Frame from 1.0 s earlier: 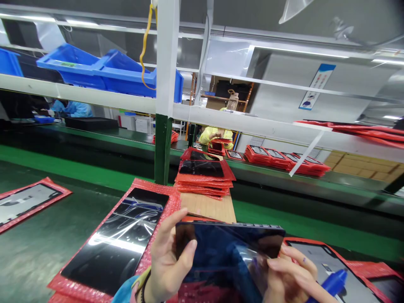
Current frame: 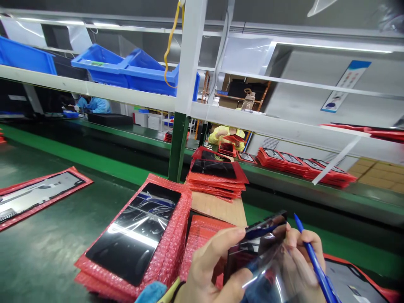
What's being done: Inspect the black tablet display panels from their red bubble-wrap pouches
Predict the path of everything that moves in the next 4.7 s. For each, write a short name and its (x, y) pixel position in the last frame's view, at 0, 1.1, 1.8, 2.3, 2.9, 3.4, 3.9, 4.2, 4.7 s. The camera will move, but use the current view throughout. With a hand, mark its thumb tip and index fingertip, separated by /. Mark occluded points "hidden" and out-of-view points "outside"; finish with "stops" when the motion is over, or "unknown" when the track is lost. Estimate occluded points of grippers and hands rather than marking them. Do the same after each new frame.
blue pen: (314, 259) (304, 255) (303, 253) (312, 263) (326, 277) (321, 270) (329, 275) (321, 260) (333, 264)
black tablet display panel: (259, 261) (256, 257) (250, 256) (237, 254) (243, 254) (245, 257) (241, 257) (253, 256) (263, 262)
left hand: (245, 275)/(240, 234) (253, 292)/(256, 253) (251, 289)/(248, 236) (211, 216)/(222, 200) (220, 219)/(224, 201) (222, 218)/(223, 205) (222, 218)/(224, 203) (225, 231)/(231, 209) (231, 247)/(238, 222)
right hand: (287, 242)/(300, 241) (278, 233)/(286, 236) (277, 233)/(283, 231) unknown

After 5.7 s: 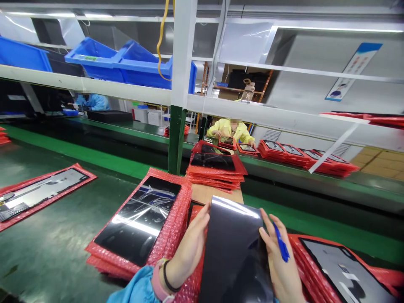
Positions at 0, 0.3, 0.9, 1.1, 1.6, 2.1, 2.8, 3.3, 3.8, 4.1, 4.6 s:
blue pen: (281, 242) (248, 240) (244, 247) (250, 256) (254, 245) (272, 271) outside outside outside outside (326, 275)
black tablet display panel: (236, 254) (218, 265) (220, 266) (217, 264) (173, 237) (139, 216) stops
black tablet display panel: hidden hidden hidden hidden (222, 275) (222, 275) (222, 275) (222, 275) (230, 261) (246, 243) (236, 222)
red bubble-wrap pouch: (196, 274) (196, 274) (219, 266) (218, 264) (170, 238) (138, 219) stops
left hand: (209, 215)/(214, 205) (194, 252)/(193, 235) (213, 239)/(208, 232) (216, 243)/(216, 226) unknown
right hand: (262, 228)/(269, 218) (238, 230)/(243, 225) (239, 236)/(241, 230) (244, 238)/(244, 232) (250, 238)/(249, 225) (261, 250)/(255, 243) (235, 288)/outside (242, 282)/outside (290, 278)/(267, 282) (308, 257)/(282, 245) (266, 225)/(269, 239)

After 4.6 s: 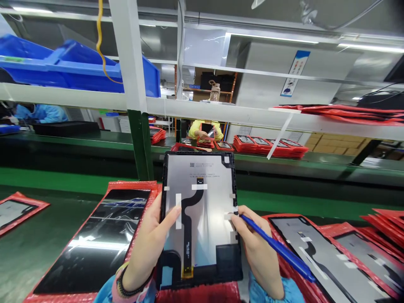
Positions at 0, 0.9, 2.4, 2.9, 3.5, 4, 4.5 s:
blue pen: (276, 246) (262, 229) (283, 254) (235, 250) (235, 251) (256, 262) (259, 258)
black tablet display panel: (199, 219) (193, 215) (224, 211) (180, 193) (182, 194) (170, 220) (174, 230)
left hand: (183, 203)/(179, 184) (175, 194)/(175, 180) (173, 191)/(172, 198) (131, 195)/(133, 196) (124, 195)/(126, 192) unknown
right hand: (230, 214)/(234, 227) (234, 205)/(230, 194) (272, 229)/(228, 209) (204, 242)/(209, 204) (208, 248)/(206, 206) (222, 251)/(220, 226) (221, 237)/(216, 238)

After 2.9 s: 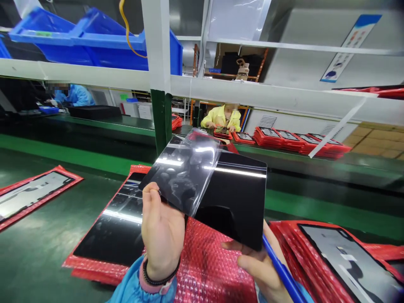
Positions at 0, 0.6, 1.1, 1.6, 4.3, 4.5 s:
blue pen: (281, 269) (288, 277) (320, 298) (312, 285) (297, 227) (296, 229)
black tablet display panel: (211, 189) (213, 192) (199, 219) (202, 229) (251, 231) (249, 233)
left hand: (156, 184)/(158, 186) (148, 183)/(151, 180) unknown
right hand: (239, 251)/(240, 204) (251, 265)/(239, 207) (267, 270)/(258, 235) (258, 247)/(246, 244) (271, 213)/(283, 208) (270, 212)/(280, 208)

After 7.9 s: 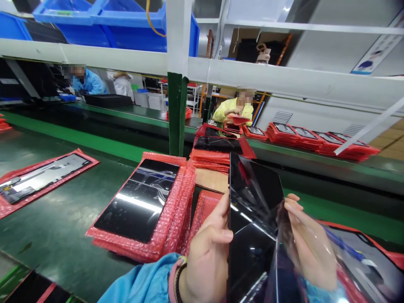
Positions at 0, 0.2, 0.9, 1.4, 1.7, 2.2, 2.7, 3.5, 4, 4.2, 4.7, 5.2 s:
blue pen: (344, 245) (330, 239) (345, 248) (326, 227) (298, 225) (258, 229) (261, 239) (262, 246) (258, 237) (262, 238) (291, 283) (272, 291)
black tablet display panel: (258, 231) (253, 231) (259, 229) (255, 234) (244, 239) (219, 231) (219, 235) (178, 229) (137, 200) (143, 200) stops
red bubble-wrap pouch: (205, 212) (205, 212) (205, 212) (205, 212) (205, 212) (205, 212) (221, 244) (182, 242) (137, 204) (144, 204) stops
left hand: (235, 233)/(250, 183) (228, 244)/(246, 181) (242, 278)/(245, 181) (223, 229)/(237, 181) (215, 219)/(221, 191) (197, 245)/(197, 235) (204, 225)/(204, 224) (176, 199)/(180, 183) (138, 180)/(139, 171) (144, 177)/(146, 167) (200, 261)/(204, 232) (199, 247)/(200, 222)
right hand: (285, 206)/(299, 199) (276, 205)/(288, 197) (287, 208)/(299, 198) (284, 200)/(301, 183) (268, 200)/(270, 190) (245, 220)/(246, 212) (247, 228)/(251, 219) (259, 230)/(255, 217) (255, 224)/(256, 210) (254, 225)/(258, 211) (277, 251)/(256, 239) (236, 264)/(251, 285)

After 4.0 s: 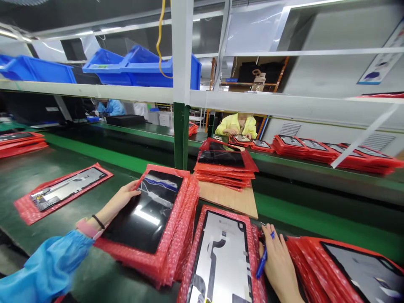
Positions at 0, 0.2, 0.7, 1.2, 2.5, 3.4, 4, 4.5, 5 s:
blue pen: (264, 257) (267, 258) outside outside outside (338, 264) (326, 247) (355, 263) (370, 296)
black tablet display panel: (220, 261) (220, 261) (220, 261) (220, 261) (258, 227) (242, 211) (237, 186) (267, 215) (280, 222)
left hand: (145, 191)/(147, 183) (151, 189)/(153, 180) (198, 274)/(205, 246) (199, 260)/(201, 236) (238, 210)/(226, 188) (226, 195)/(222, 176) (220, 201)/(225, 187) (240, 236)/(270, 233) (229, 208)/(233, 217)
right hand: (260, 242)/(261, 227) (259, 242)/(263, 227) (280, 270)/(259, 257) (237, 283)/outside (298, 268)/(284, 259) (273, 213)/(274, 222) (296, 209)/(293, 193) (313, 237)/(289, 229) (315, 255)/(280, 233)

